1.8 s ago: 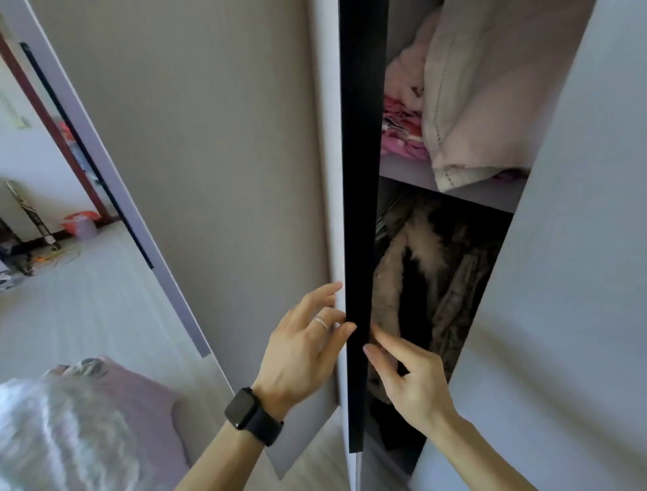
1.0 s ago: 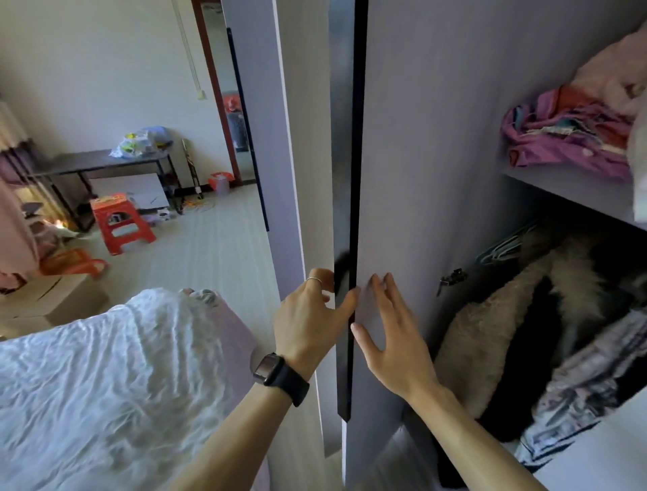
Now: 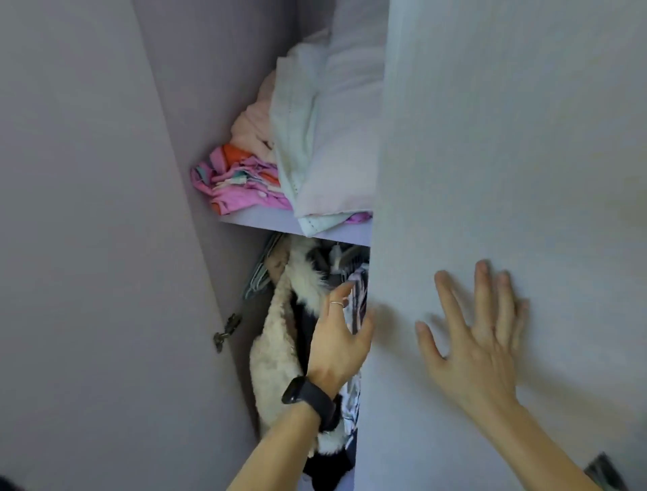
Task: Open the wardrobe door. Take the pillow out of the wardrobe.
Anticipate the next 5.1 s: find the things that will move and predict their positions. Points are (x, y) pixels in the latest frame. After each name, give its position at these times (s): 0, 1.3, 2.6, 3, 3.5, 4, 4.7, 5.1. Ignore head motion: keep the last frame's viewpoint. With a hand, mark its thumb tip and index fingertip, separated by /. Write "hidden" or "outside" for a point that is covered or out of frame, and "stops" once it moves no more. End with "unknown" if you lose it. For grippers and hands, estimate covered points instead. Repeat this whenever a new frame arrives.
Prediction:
plain wardrobe door: (505, 243) outside outside outside outside hidden hidden hidden
pink pillow with bow patch: (346, 127) (346, 127) (346, 127) (346, 127) (346, 127) (429, 87) (429, 102) (413, 103)
left hand: (373, 312)/(358, 282) outside outside (420, 382)/(437, 349) (354, 96)/(354, 58) (366, 14)/(342, 12) (408, 13)/(375, 2) outside
right hand: (427, 321)/(446, 277) outside outside (503, 431)/(518, 404) (512, 99)/(526, 69) outside (470, 26)/(514, 2) outside

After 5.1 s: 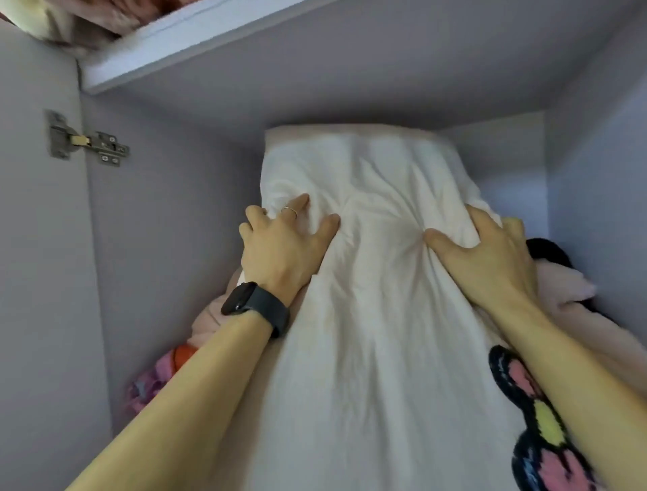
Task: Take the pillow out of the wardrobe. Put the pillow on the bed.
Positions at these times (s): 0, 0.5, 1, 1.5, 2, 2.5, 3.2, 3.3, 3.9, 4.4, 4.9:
pink pillow with bow patch: (374, 314) (174, 459) hidden hidden hidden hidden hidden hidden hidden hidden hidden
left hand: (335, 212)/(302, 190) (62, 481)/(38, 394) unknown
right hand: (430, 228)/(453, 203) outside/(315, 430) unknown

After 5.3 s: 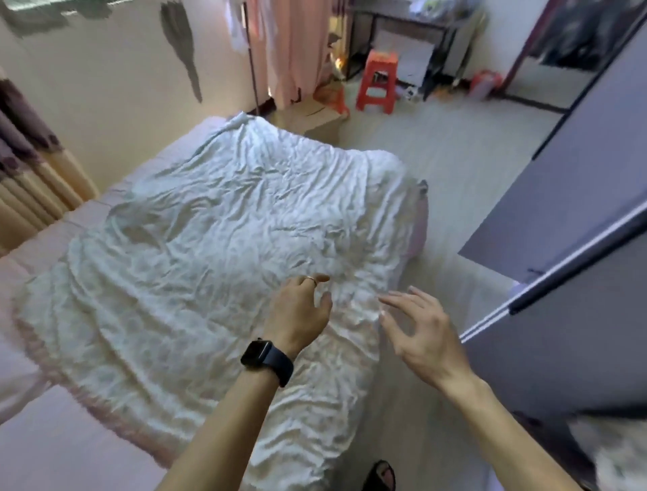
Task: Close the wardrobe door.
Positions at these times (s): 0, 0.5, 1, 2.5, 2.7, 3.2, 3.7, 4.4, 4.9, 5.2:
wardrobe door with long black handle: (566, 334) (566, 334) outside hidden hidden hidden hidden hidden hidden hidden
left hand: (329, 289)/(328, 278) outside outside outside outside unknown
right hand: (383, 314)/(380, 302) outside outside outside outside unknown

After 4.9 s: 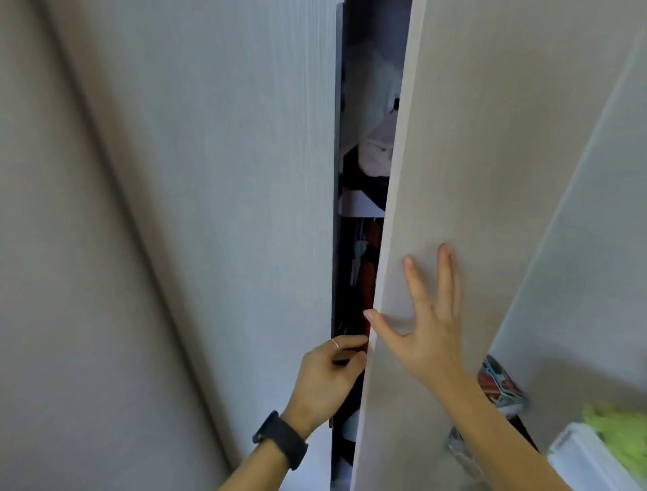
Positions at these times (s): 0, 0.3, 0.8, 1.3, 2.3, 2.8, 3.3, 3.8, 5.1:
wardrobe door with long black handle: (238, 223) (242, 190) (242, 189) (241, 192) (233, 198) (157, 312) stops
plain wardrobe door: (475, 223) (465, 191) (451, 175) (449, 168) (450, 189) (426, 203) (426, 203) (426, 203) hidden
plain wardrobe door: (71, 324) (71, 324) (71, 324) (71, 324) (71, 324) (71, 324) (71, 324) (71, 324) outside
left hand: (362, 352)/(369, 335) (351, 318)/(336, 289) (349, 296)/(343, 288) (348, 284)/(342, 283) (342, 287)/(340, 277) (324, 326)/(317, 307) (242, 417)/(229, 387) outside outside
right hand: (371, 307)/(409, 255) (354, 285)/(381, 238) (343, 265)/(366, 221) (344, 255)/(363, 216) (353, 252)/(363, 216) (362, 327)/(359, 298) (323, 401)/(305, 383) (161, 338)/(130, 308) outside

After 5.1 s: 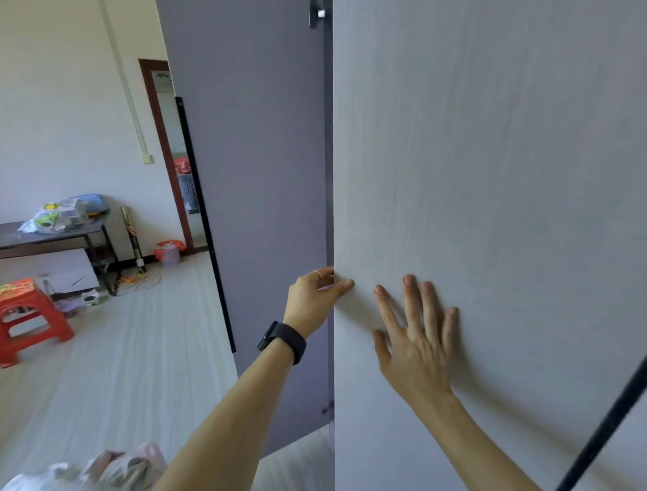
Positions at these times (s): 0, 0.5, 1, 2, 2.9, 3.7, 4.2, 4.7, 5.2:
plain wardrobe door: (475, 233) (459, 238) (493, 227) stops
wardrobe door with long black handle: (263, 213) (263, 213) (210, 196) (194, 196) (276, 192) (328, 190) (334, 187) (340, 185) (340, 185)
left hand: (352, 280)/(346, 272) (367, 263)/(367, 256) (212, 232)/(198, 221) (215, 231)/(218, 245) (349, 257)/(324, 258) (393, 243)/(380, 251) (405, 243)/(381, 254) (377, 236)/(379, 213) (387, 255)/(384, 216)
right hand: (385, 330)/(389, 287) (394, 309)/(396, 271) (287, 294)/(294, 266) (224, 288)/(241, 264) (358, 300)/(373, 284) (423, 290)/(438, 252) (422, 288)/(438, 251) (422, 287)/(439, 253) (409, 287)/(426, 248)

